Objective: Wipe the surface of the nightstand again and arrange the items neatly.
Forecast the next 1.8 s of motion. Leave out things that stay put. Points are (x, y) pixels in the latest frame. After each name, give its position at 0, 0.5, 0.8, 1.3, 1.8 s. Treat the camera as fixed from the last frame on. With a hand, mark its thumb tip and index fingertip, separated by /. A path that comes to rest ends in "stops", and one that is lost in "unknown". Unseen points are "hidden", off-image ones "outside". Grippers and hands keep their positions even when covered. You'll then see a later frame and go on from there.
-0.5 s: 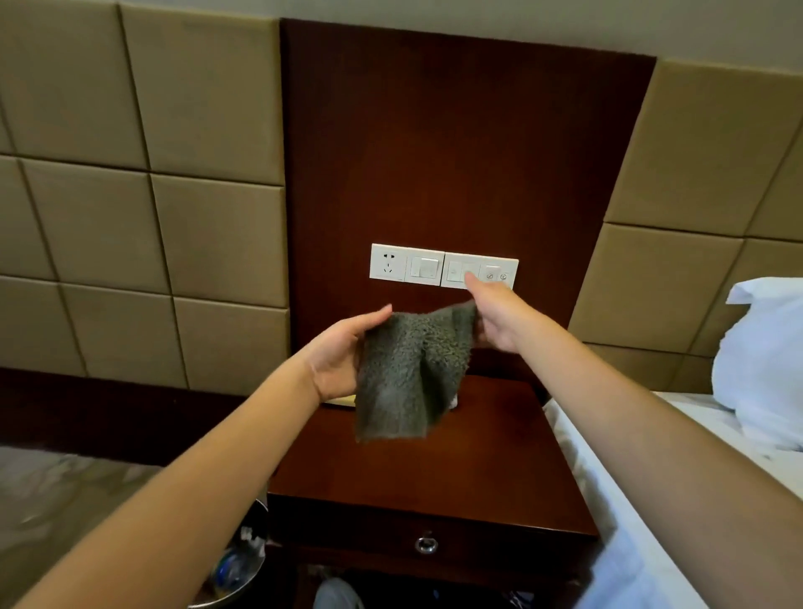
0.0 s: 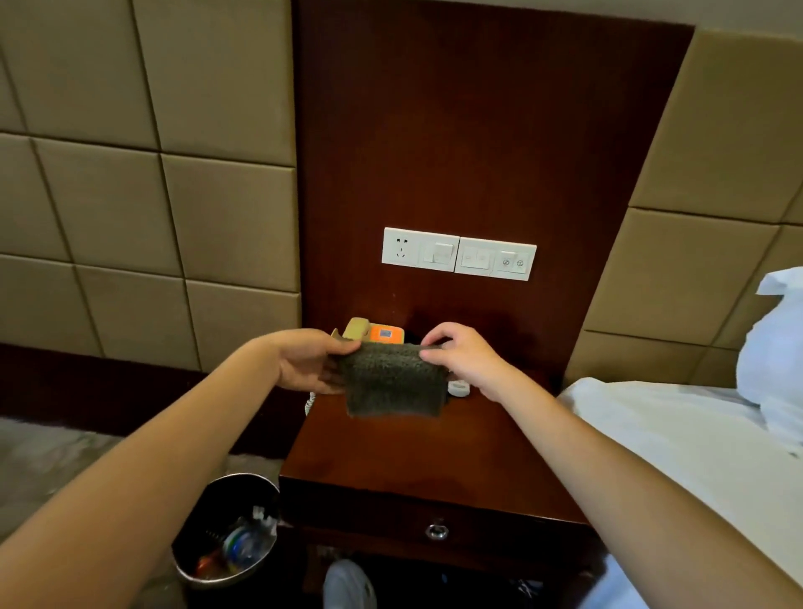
dark gray-green cleaning cloth: (394, 377) (357, 355) (323, 439) (323, 447) (338, 442)
left hand: (362, 349)/(366, 358) (328, 332)/(341, 328) (279, 438)/(296, 446) (291, 455)/(278, 432) (335, 440)/(314, 417)
right hand: (418, 351)/(418, 346) (388, 339)/(389, 338) (339, 466)/(338, 457) (339, 456)/(346, 459) (343, 466)/(348, 436)

